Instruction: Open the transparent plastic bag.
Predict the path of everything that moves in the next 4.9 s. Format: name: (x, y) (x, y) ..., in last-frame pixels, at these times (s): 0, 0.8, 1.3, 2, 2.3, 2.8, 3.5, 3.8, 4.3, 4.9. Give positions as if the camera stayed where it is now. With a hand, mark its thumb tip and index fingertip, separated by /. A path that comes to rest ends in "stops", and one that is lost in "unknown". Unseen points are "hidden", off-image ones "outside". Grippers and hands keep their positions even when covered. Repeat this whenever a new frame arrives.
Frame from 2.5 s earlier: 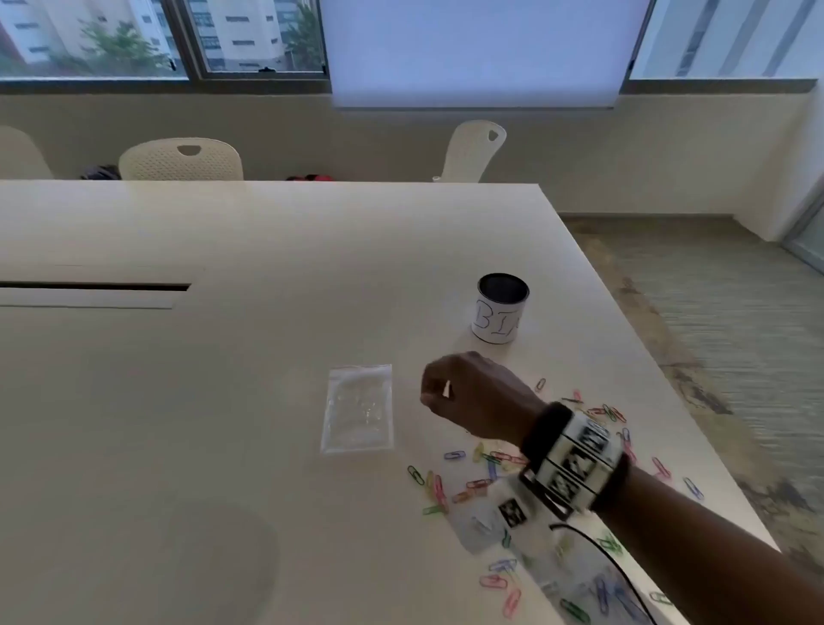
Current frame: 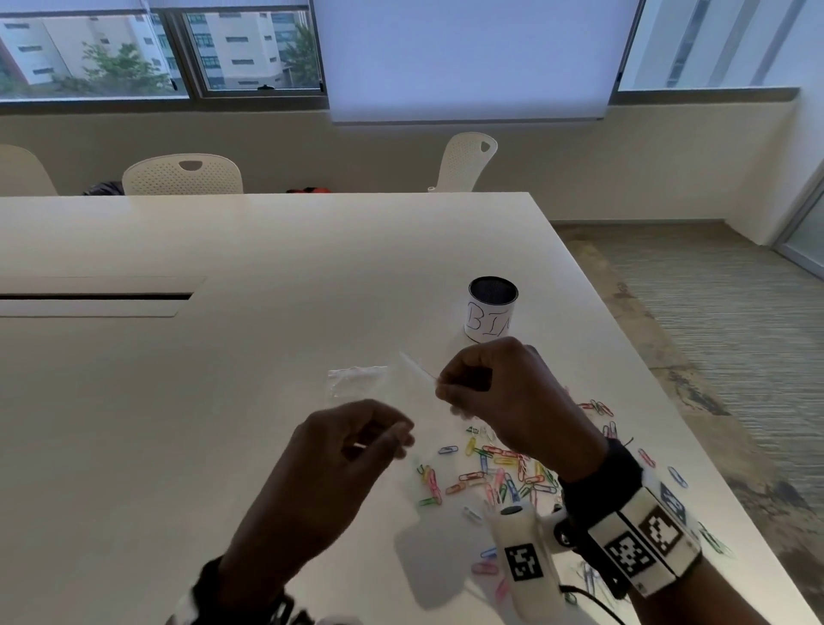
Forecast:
transparent zip plastic bag: hidden (438, 339) (435, 334) (420, 347) (423, 347) (430, 354) (432, 354) (428, 344) (417, 366) (406, 375)

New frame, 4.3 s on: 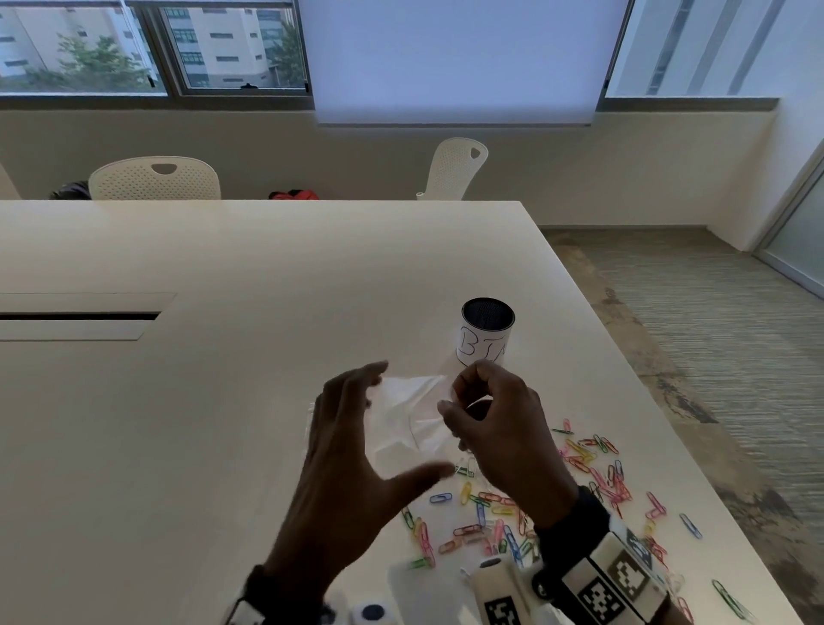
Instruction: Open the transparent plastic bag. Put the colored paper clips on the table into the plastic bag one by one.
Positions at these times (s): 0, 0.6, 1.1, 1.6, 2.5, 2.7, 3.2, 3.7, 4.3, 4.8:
transparent zip plastic bag: (407, 415) (394, 426) (391, 455) (346, 457) (390, 468) (392, 466) (410, 465) (424, 465) (417, 469) (424, 460)
bunch of colored paper clips: (425, 533) (425, 533) (425, 533) (425, 533) (468, 513) (474, 506) (486, 489) (463, 441) hidden hidden
left hand: (453, 472)/(394, 373) (416, 474)/(395, 385) (424, 499)/(397, 402) (366, 491)/(342, 411) (406, 505)/(388, 413) (410, 501)/(393, 412) (426, 503)/(406, 416) (437, 507)/(421, 416) (439, 503)/(417, 414) (443, 495)/(422, 409)
right hand: (441, 399)/(454, 397) (400, 460)/(412, 436) (399, 497)/(391, 489) (416, 553)/(396, 495) (461, 533)/(437, 488) (457, 510)/(442, 502) (479, 492)/(476, 485) (470, 449)/(465, 436) (436, 450)/(428, 436) (554, 397)/(547, 393)

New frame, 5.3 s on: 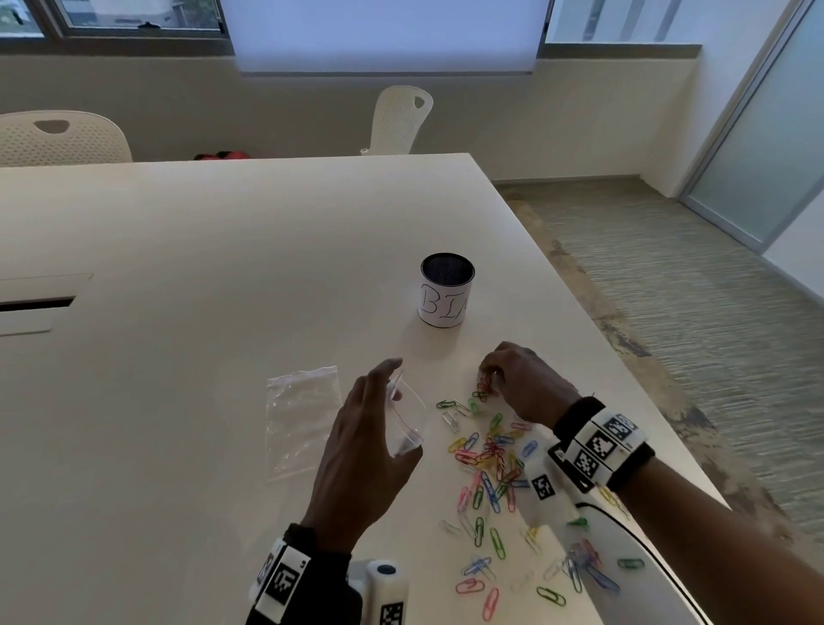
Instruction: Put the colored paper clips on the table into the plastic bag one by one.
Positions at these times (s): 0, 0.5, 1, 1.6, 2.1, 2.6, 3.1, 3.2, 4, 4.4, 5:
bunch of colored paper clips: (483, 392) (454, 407) (463, 410) (459, 419) (444, 398) (404, 411) hidden hidden hidden hidden hidden
bunch of colored paper clips: hidden hidden hidden hidden hidden hidden (537, 392) (537, 392) (530, 398) (526, 407) (515, 411)
right hand: (499, 375)/(481, 379) (437, 432)/(432, 397) (452, 430)/(448, 392) (469, 423)/(467, 423) (449, 405)/(450, 397) (415, 395)/(409, 377) (562, 362)/(555, 357) (585, 372)/(574, 368) (534, 380)/(517, 377) (520, 441)/(506, 391) (516, 416)/(509, 417)

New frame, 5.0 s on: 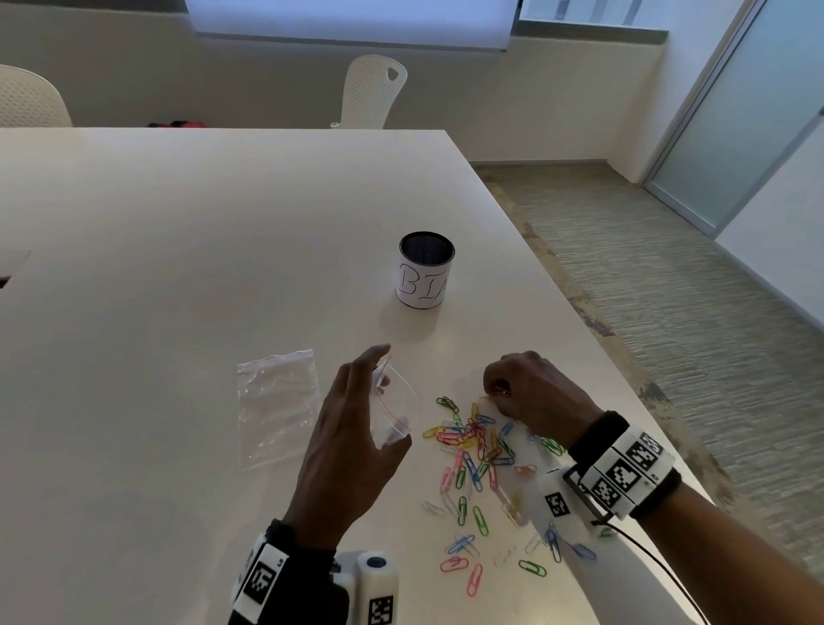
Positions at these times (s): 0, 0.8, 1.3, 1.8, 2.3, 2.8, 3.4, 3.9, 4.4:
bunch of colored paper clips: (496, 390) (407, 382) hidden hidden hidden hidden hidden hidden hidden
bunch of colored paper clips: (455, 432) (455, 432) (455, 432) (455, 432) (458, 420) (463, 434) (469, 424) (416, 371) hidden
right hand: (497, 396)/(490, 397) (409, 369)/(407, 352) (410, 383)/(405, 372) (446, 425)/(439, 394) (443, 427)/(441, 421) (458, 436)/(446, 426) (475, 418)/(474, 416) (427, 381)/(426, 368) (426, 374)/(419, 362)

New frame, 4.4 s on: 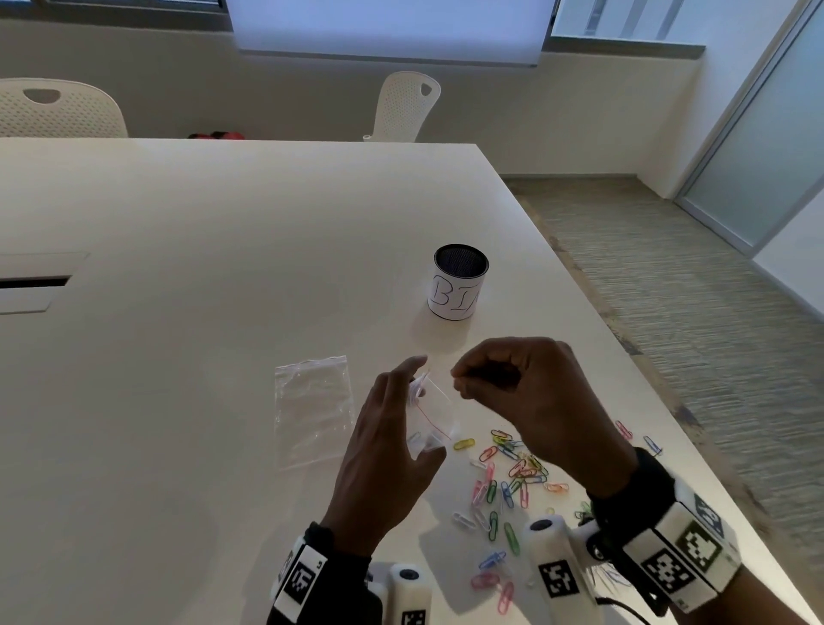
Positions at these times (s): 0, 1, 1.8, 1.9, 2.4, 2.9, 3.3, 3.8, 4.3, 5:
bunch of colored paper clips: (525, 465) (517, 462) (495, 457) (494, 459) (515, 457) (468, 404) (442, 404) hidden hidden hidden
right hand: (464, 386)/(458, 373) (520, 498)/(505, 425) (476, 475)/(475, 445) (481, 466)/(477, 447) (513, 459)/(508, 453) (473, 403)/(470, 385) (448, 404)/(438, 387) (481, 447)/(469, 419) (468, 469)/(460, 456) (476, 472)/(468, 468)

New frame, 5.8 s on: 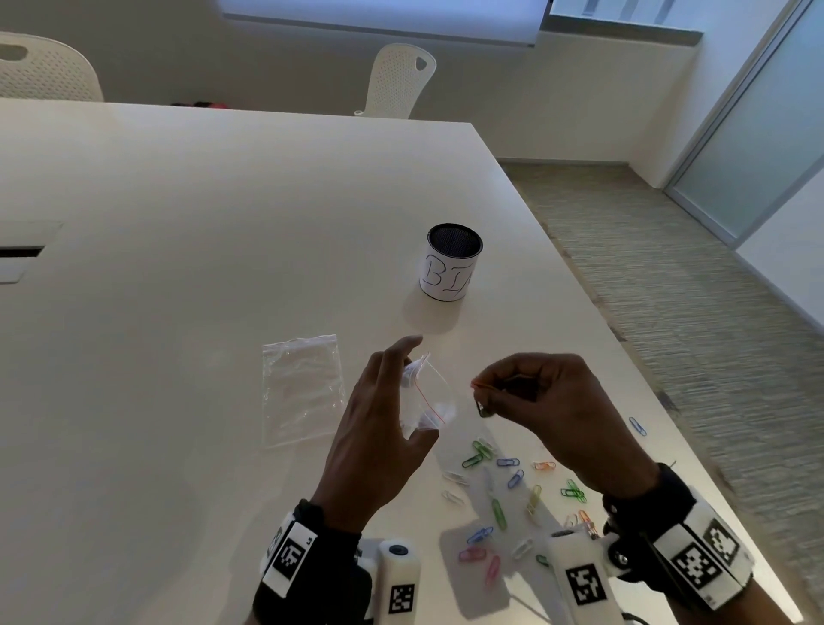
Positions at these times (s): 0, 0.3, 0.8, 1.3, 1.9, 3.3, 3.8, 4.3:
bunch of colored paper clips: (480, 398) (447, 382) hidden hidden hidden hidden hidden hidden
bunch of colored paper clips: (494, 466) (494, 466) (494, 466) (478, 458) (488, 496) (510, 474) (486, 463) (503, 454)
right hand: (482, 397)/(477, 386) (448, 379)/(442, 365) (464, 369)/(457, 358) (484, 446)/(468, 437) (470, 519)/(456, 501) (505, 520)/(479, 438) (483, 474)/(477, 471) (501, 448)/(501, 441)

